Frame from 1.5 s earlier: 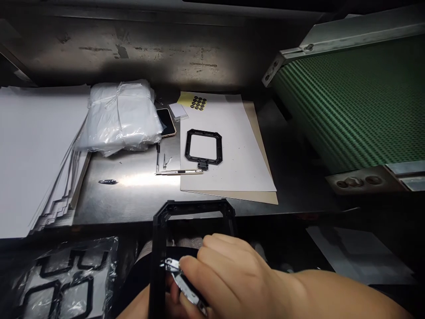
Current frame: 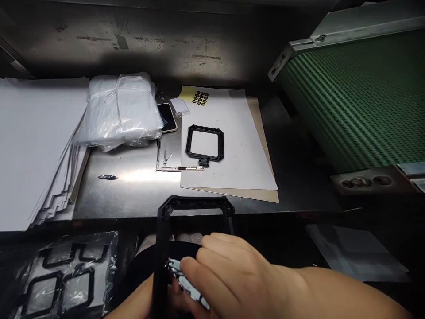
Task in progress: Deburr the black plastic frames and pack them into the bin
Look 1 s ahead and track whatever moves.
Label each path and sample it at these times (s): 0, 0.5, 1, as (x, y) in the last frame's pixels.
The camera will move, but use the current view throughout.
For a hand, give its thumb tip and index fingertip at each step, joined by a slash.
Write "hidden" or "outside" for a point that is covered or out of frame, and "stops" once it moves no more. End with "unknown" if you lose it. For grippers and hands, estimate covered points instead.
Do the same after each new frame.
metal nail clipper: (186, 280) (181, 277) (240, 196)
right hand: (184, 283)/(186, 279) (190, 290)/(184, 282) (242, 204)/(234, 192)

